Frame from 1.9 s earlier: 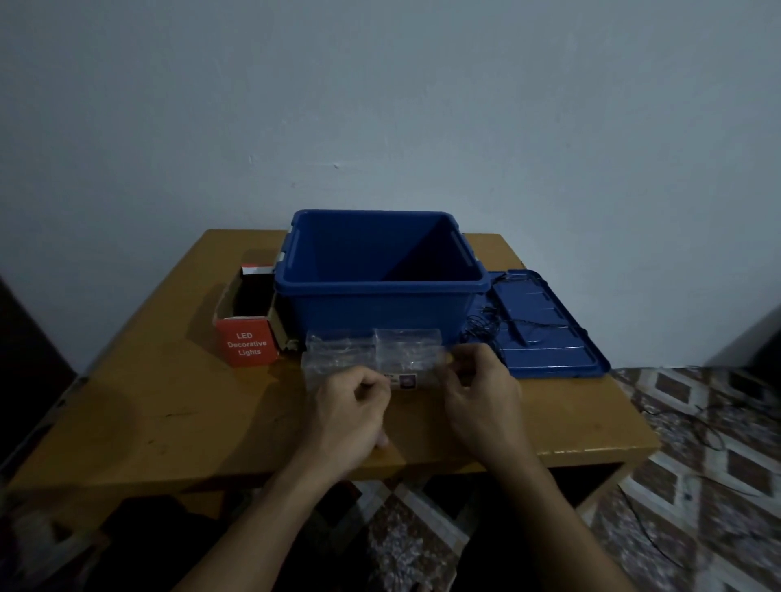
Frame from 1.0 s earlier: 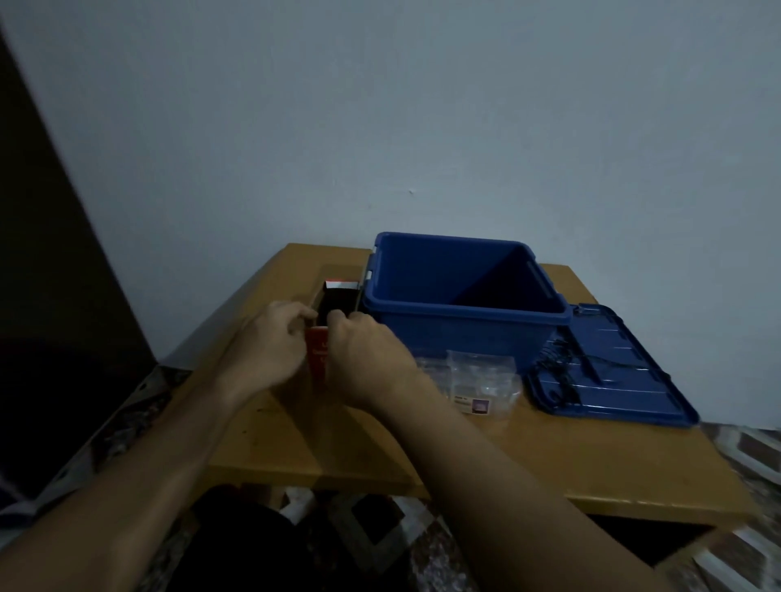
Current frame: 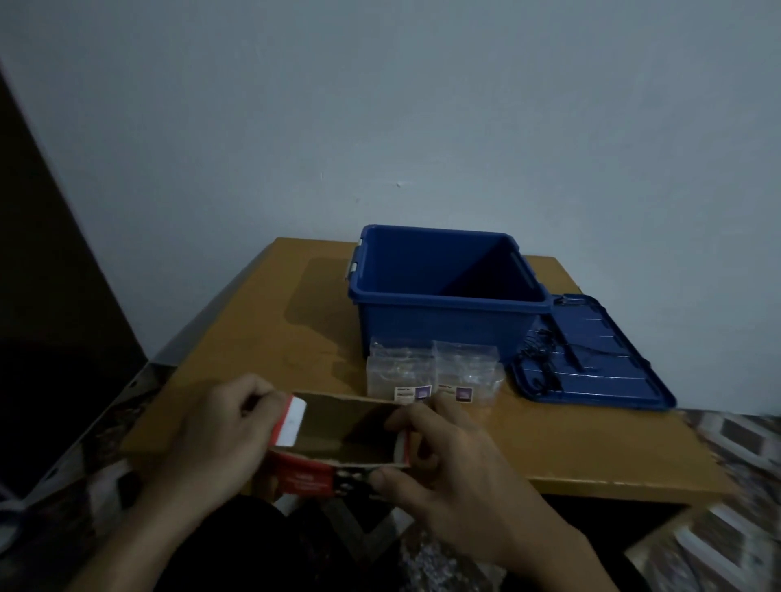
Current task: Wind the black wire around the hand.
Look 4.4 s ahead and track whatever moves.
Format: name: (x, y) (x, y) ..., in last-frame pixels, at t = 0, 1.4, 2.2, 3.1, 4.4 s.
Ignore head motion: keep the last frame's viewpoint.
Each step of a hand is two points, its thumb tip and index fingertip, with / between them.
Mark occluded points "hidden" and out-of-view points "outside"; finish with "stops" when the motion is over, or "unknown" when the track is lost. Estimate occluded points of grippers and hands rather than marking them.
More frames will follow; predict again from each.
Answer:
red LED lights cardboard box: (342, 444) (447, 381) (460, 398) stops
black string-light wire: (538, 356) (538, 356) (538, 356) (592, 349) (686, 310)
left hand: (284, 390)/(289, 417) (402, 340)/(408, 360) (540, 310)/(544, 319) (581, 346)/(579, 339) (673, 305)/(645, 321)
right hand: (372, 471)/(380, 425) (476, 388)/(491, 334) (613, 366)/(598, 360) (622, 352)/(618, 346) outside

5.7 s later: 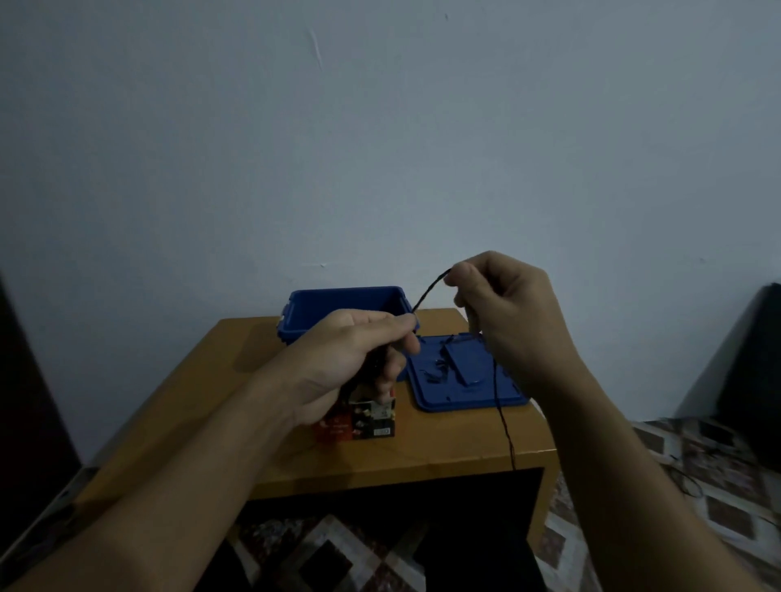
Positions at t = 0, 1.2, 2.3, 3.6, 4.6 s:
black string-light wire: (390, 344) (380, 327) (381, 351) (315, 300) (332, 341)
left hand: (417, 322)/(417, 358) (403, 297)/(381, 358) (431, 337)/(378, 397) (340, 279)/(360, 257) (367, 308)/(364, 357)
right hand: (461, 264)/(448, 285) (432, 238)/(419, 258) (413, 235)/(401, 254) (365, 364)/(370, 399) (361, 317)/(379, 349)

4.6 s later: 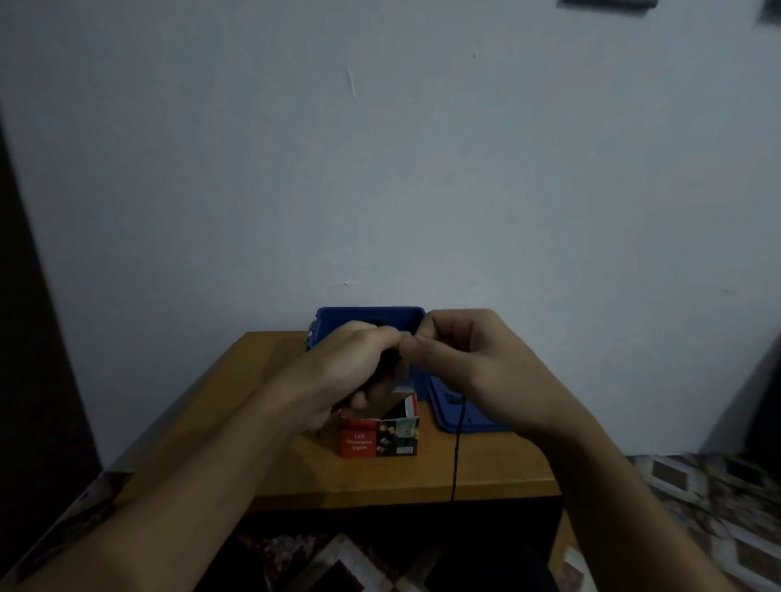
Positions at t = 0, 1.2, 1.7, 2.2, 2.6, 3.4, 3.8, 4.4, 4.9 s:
black string-light wire: (387, 361) (371, 338) (379, 296) (385, 302) (440, 361) (469, 381) (479, 370) (471, 362) (470, 397)
left hand: (406, 331)/(403, 377) (392, 284)/(399, 359) (373, 251)/(401, 250) (394, 296)/(417, 305) (462, 313)/(458, 380) (485, 327)/(521, 369) (483, 322)/(512, 335) (472, 318)/(512, 333) (489, 348)/(512, 376)
right hand: (405, 339)/(421, 370) (415, 330)/(410, 355) (414, 370)/(403, 381) (440, 338)/(448, 362) (465, 334)/(476, 365) (483, 390)/(474, 418) (480, 427)/(477, 452) (508, 432)/(531, 469) (521, 421)/(528, 444)

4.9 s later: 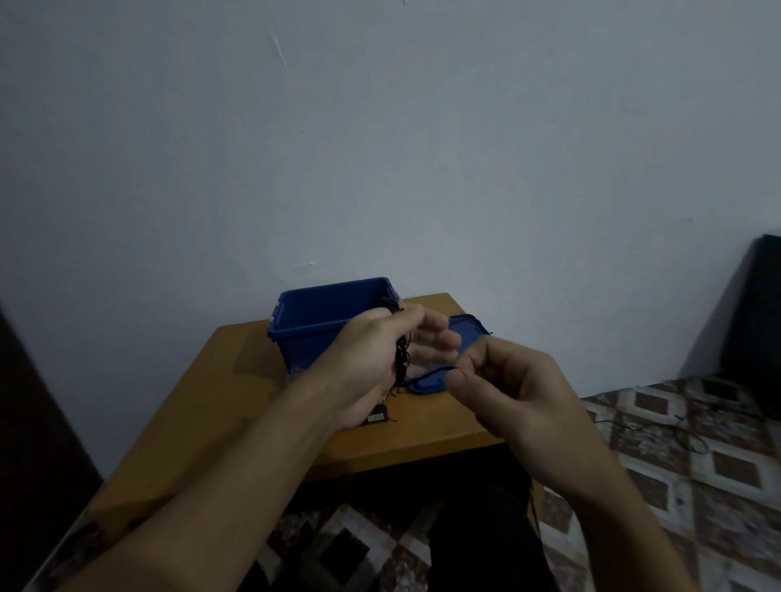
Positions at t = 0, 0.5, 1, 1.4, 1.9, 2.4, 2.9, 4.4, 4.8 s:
black string-light wire: (402, 356) (421, 369) (428, 371) (414, 372) (405, 329) (397, 315) (409, 339) (410, 337) (406, 323)
left hand: (420, 306)/(447, 330) (439, 297)/(445, 398) (456, 313)/(403, 393) (442, 318)/(426, 358) (412, 279)/(445, 278) (378, 250)/(450, 274) (390, 258)/(433, 295) (405, 259)/(446, 365) (368, 238)/(473, 275)
right hand: (445, 372)/(457, 393) (462, 355)/(451, 368) (460, 351)/(445, 357) (437, 369)/(422, 383) (415, 400)/(414, 429) (423, 386)/(433, 416) (455, 360)/(488, 400) (446, 361)/(437, 374) (433, 381)/(428, 344)

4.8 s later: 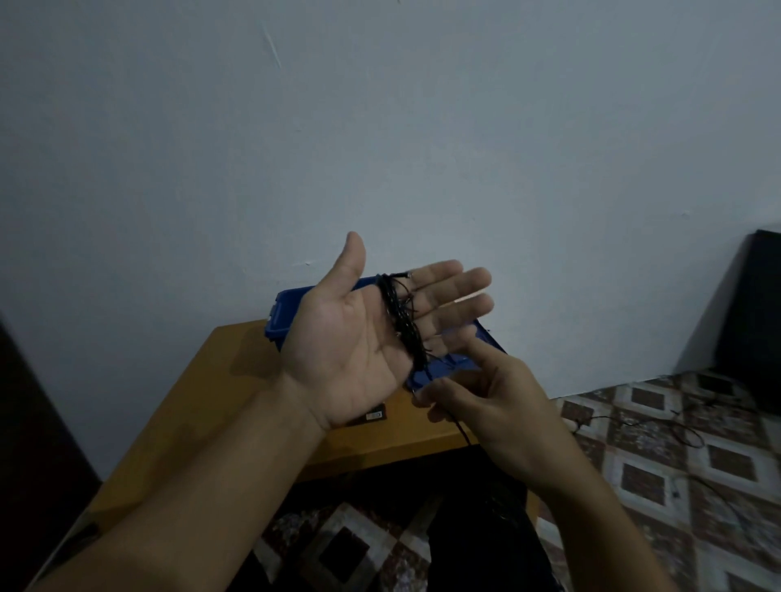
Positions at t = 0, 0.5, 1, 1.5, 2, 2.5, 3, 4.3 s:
black string-light wire: (403, 320) (390, 321) (389, 330) (413, 374) (418, 380) (407, 350) (381, 299) (376, 309)
left hand: (364, 236)/(469, 272) (392, 269)/(436, 257) (408, 289)/(445, 293) (444, 298)/(424, 406) (448, 307)/(401, 406) (402, 270)/(380, 379) (357, 238)/(370, 328) (386, 264)/(421, 284)
right hand: (430, 377)/(424, 341) (422, 390)/(411, 408) (433, 370)/(444, 399) (455, 351)/(457, 376) (452, 356)/(438, 365) (444, 365)/(423, 368) (443, 361)/(418, 366) (435, 367)/(426, 396)

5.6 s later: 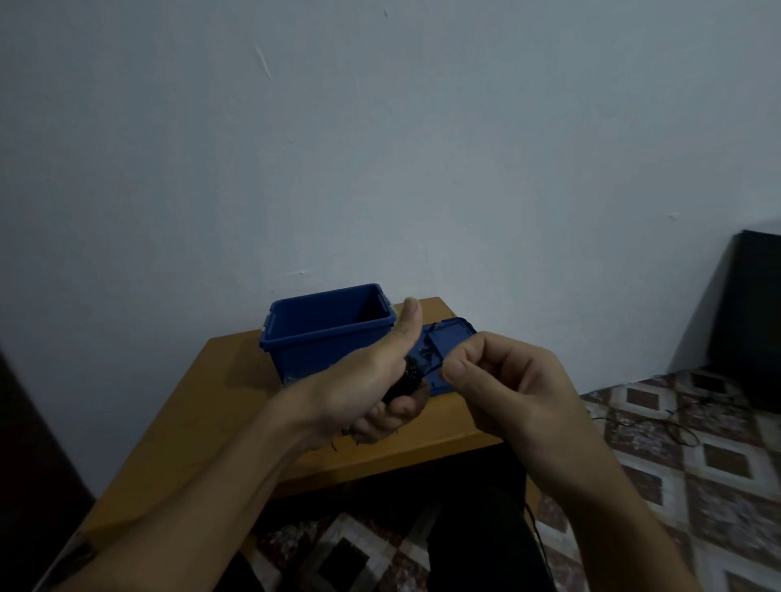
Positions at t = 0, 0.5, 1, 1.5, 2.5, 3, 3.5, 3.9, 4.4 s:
black string-light wire: (406, 380) (413, 399) (400, 344) (373, 311) (394, 332) (416, 362) (417, 383) (421, 386) (405, 353)
left hand: (428, 302)/(399, 406) (451, 324)/(392, 419) (424, 315)/(400, 368) (387, 277)/(384, 322) (397, 284)/(439, 325) (419, 297)/(435, 387) (436, 309)/(418, 412) (429, 298)/(414, 409) (395, 274)/(468, 327)
right hand: (450, 361)/(445, 385) (444, 365)/(440, 384) (438, 365)/(428, 383) (423, 372)/(408, 394) (412, 386)/(397, 419) (432, 366)/(420, 412) (466, 351)/(458, 386) (453, 353)/(446, 380) (428, 377)/(423, 411)

